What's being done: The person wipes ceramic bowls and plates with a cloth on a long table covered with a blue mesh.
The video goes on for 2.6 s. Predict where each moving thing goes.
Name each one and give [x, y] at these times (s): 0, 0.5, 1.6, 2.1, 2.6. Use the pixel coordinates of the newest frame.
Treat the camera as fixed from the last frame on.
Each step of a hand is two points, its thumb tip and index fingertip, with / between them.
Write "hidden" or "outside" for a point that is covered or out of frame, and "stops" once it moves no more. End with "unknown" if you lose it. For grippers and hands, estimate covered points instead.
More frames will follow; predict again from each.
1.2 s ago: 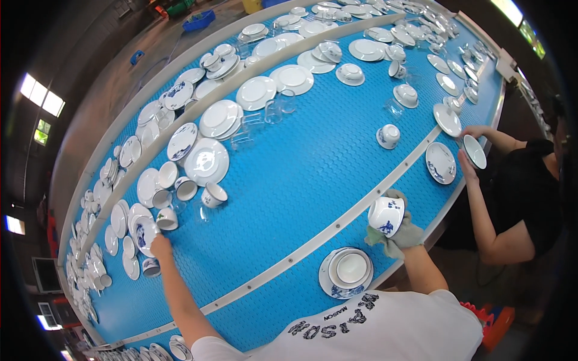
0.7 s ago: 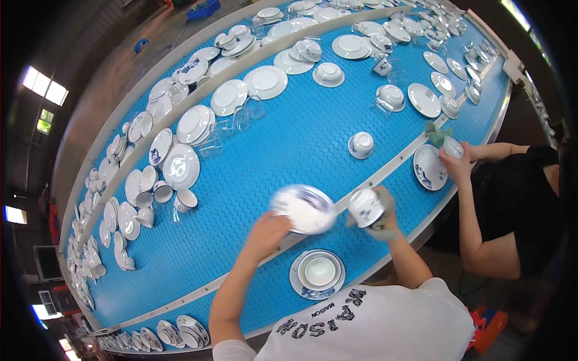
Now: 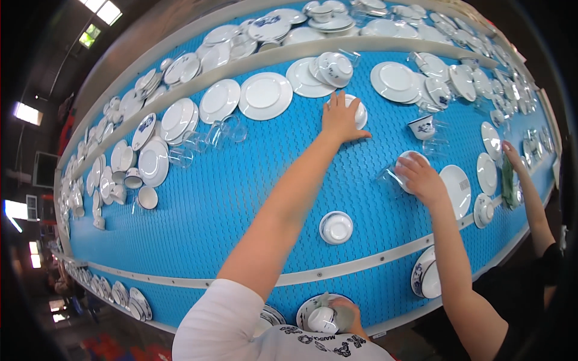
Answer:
grey-green cloth: [342, 314] [377, 296] [440, 271] [498, 240] [507, 198]
blue-patterned bowl: [322, 320] [356, 295] [372, 291] stops
wide white shallow bowl: [349, 112] [277, 182] [370, 291] stops
blue-patterned cup: [422, 127] [422, 127] [422, 127] [430, 124] [483, 185]
left hand: [362, 131]/[353, 97] [238, 179]/[274, 164] [438, 251]/[438, 244] [440, 140]/[419, 117] [474, 201]/[479, 175]
right hand: [410, 181]/[399, 171] [382, 274]/[382, 259] [447, 255]/[450, 250] [496, 243]/[500, 233] [498, 192]/[503, 185]

